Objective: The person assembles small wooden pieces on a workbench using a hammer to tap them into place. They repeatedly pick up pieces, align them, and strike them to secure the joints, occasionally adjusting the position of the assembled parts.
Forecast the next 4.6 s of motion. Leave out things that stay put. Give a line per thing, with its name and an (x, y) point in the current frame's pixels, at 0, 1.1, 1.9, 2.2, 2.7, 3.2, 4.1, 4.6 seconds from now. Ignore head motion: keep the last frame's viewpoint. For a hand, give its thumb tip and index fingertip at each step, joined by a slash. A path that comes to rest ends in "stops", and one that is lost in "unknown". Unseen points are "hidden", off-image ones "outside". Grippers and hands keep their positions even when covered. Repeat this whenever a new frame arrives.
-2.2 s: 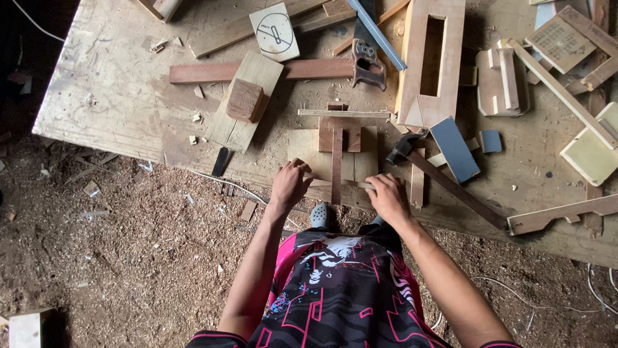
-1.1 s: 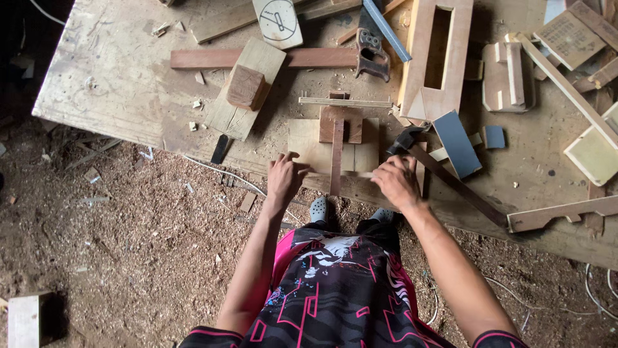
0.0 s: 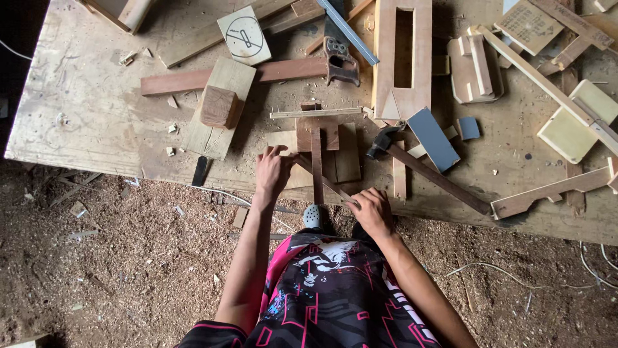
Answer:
claw hammer with wooden handle: (425, 172) (425, 172) (425, 172) (425, 172) (425, 172) (425, 172) (402, 169) (406, 169)
wooden jig with base, block and reddish arm: (316, 147) (288, 149) (291, 149) (303, 150) (320, 152) (326, 149) (315, 152) (312, 152)
thin plain wooden slat: (322, 179) (276, 171) (274, 169) (293, 173) (328, 181) (344, 182) (337, 179) (328, 181)
left hand: (295, 159)/(292, 162) (221, 208)/(229, 204) (272, 205)/(276, 212) (307, 207)/(301, 221) (307, 192)/(309, 191) (309, 189)/(302, 183) (309, 201)/(304, 201) (297, 168)/(275, 148)
right hand: (347, 204)/(353, 198) (293, 225)/(283, 202) (303, 203)/(298, 190) (321, 203)/(321, 193) (352, 208)/(357, 192) (365, 184)/(383, 169) (390, 169)/(398, 156) (387, 162)/(400, 146)

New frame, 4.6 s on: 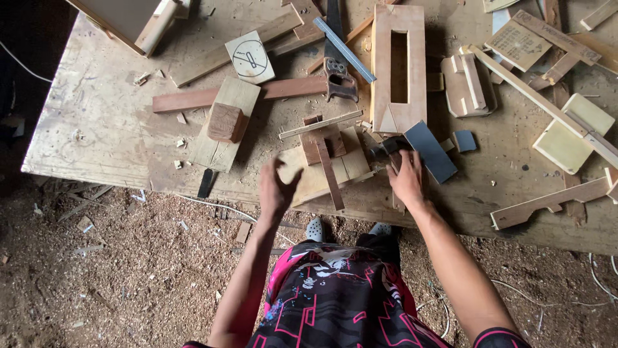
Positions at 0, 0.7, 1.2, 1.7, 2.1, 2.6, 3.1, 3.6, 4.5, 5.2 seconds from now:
claw hammer with wooden handle: (408, 174) (405, 176) (405, 176) (399, 176) (453, 192) (592, 177) (533, 210) (577, 188) (599, 210) (523, 196)
plywood panel with crossed black lines on one face: (321, 124) (321, 144) (318, 139) (328, 161) (342, 167) (385, 170) (390, 186) (400, 179) (405, 182) (419, 176)
rectangular panel with blue and brown faces: (431, 153) (431, 153) (431, 153) (431, 153) (450, 144) (561, 136) (567, 141) stops
small blue square piece: (464, 141) (464, 141) (464, 141) (464, 141) (464, 141) (541, 120) (544, 126) stops
short cream wooden strip: (445, 146) (445, 146) (445, 146) (445, 146) (445, 146) (523, 163) (550, 155) stops
short pinkish wooden strip: (397, 189) (397, 189) (397, 189) (397, 189) (397, 189) (448, 196) (498, 199) stops
left hand: (302, 172)/(281, 153) (287, 167)/(290, 149) (296, 163)/(294, 158) (301, 190)/(303, 186) (312, 199)/(314, 194) (360, 202)/(360, 196) (366, 208)/(362, 206) (381, 202)/(368, 203) (388, 200)/(378, 208) (414, 209)/(382, 172)
right hand: (389, 168)/(402, 153) (361, 151)/(360, 142) (366, 170)/(362, 166) (389, 179)/(400, 172) (429, 194)/(429, 182) (552, 176)/(564, 179) (489, 212)/(495, 209) (570, 196)/(575, 219) (584, 203)/(567, 224) (503, 209)/(495, 228)

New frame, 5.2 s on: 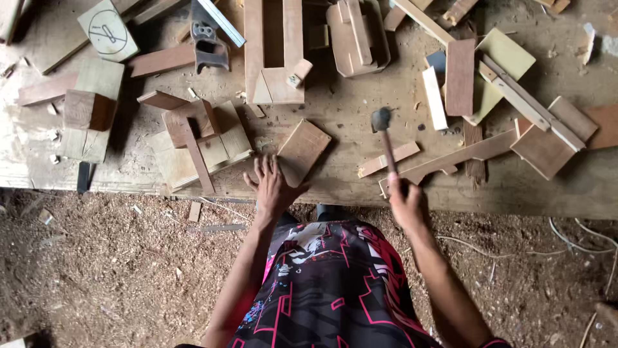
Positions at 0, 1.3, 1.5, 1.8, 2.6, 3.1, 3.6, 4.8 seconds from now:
claw hammer with wooden handle: (391, 164) (352, 152) (357, 146) (360, 154) (391, 174) (399, 174) (393, 168) (393, 168)
plywood panel with crossed black lines on one face: (302, 152) (317, 149) (317, 148) (319, 151) (308, 148) (305, 155) (308, 153) (313, 151)
left hand: (309, 186)/(269, 153) (310, 183)/(287, 146) (310, 183)/(287, 146) (310, 184)/(288, 146) (293, 181)/(291, 171) (280, 181)/(276, 177) (276, 188)/(277, 181) (279, 186)/(279, 184)
right hand: (394, 178)/(391, 198) (354, 161)/(360, 164) (357, 156)/(361, 162) (360, 160)/(364, 167) (390, 175)/(394, 183) (400, 174)/(403, 182) (292, 153)/(301, 125) (294, 164)/(296, 128)

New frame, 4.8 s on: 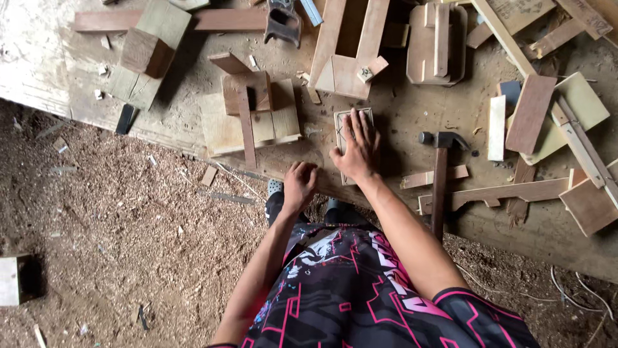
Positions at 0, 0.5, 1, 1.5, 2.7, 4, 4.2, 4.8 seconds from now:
claw hammer with wooden handle: (440, 180) (440, 180) (440, 180) (440, 180) (388, 172) (398, 196) (398, 176) (388, 157)
left hand: (315, 173)/(314, 169) (313, 174)/(312, 169) (314, 174)/(313, 170) (313, 172)/(311, 170) (344, 160)/(339, 165) stops
right hand: (334, 154)/(345, 118) (332, 147)/(348, 116) (334, 145)/(347, 113) (410, 164)/(429, 148) (386, 181)/(394, 172) (398, 197)/(404, 192) (393, 181)/(398, 176) (384, 157)/(390, 150)

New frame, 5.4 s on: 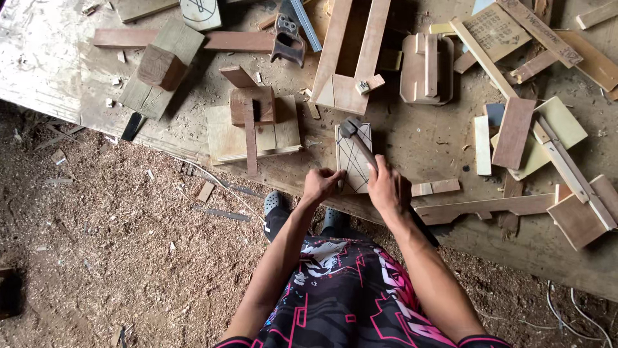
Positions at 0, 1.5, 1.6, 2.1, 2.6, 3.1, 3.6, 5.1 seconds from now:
claw hammer with wooden handle: (373, 162) (372, 189) (371, 183) (384, 174) (400, 196) (389, 198) (375, 176) (412, 181)
plywood panel with crossed black lines on one face: (354, 159) (357, 155) (355, 156) (353, 155) (353, 155) (351, 153) (349, 151) (341, 149)
left hand: (343, 172)/(338, 181) (326, 166)/(335, 172) (330, 168)/(334, 171) (341, 173)/(338, 181) (342, 174)/(336, 183) (336, 174)/(335, 179) (340, 174)/(337, 178) (333, 167)/(336, 169)
right hand: (370, 165)/(373, 158) (371, 192)/(377, 184) (370, 183)/(375, 176) (380, 176)/(387, 169) (398, 199)/(404, 193) (386, 199)/(393, 190) (374, 178)/(379, 171) (409, 172)/(405, 176)

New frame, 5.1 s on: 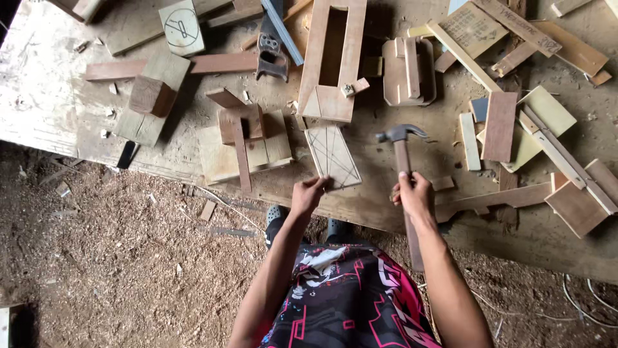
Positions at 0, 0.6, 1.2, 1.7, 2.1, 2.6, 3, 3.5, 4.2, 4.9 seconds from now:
plywood panel with crossed black lines on one face: (332, 157) (375, 167) (345, 163) stops
left hand: (326, 175)/(329, 176) (359, 206)/(356, 193) (323, 189)/(326, 192) (318, 196)/(322, 201) (318, 195)/(323, 200) (321, 195)/(325, 200) (326, 191)/(327, 193) (327, 172)/(324, 151) (347, 192)/(324, 149) (353, 200)/(323, 147)
right hand: (402, 173)/(399, 177) (364, 185)/(376, 156) (331, 183)/(353, 149) (335, 168)/(332, 148) (334, 170)/(332, 149) (336, 171)/(334, 150) (336, 171)/(333, 150) (334, 171)/(333, 151) (352, 170)/(357, 149) (392, 173)/(406, 161)

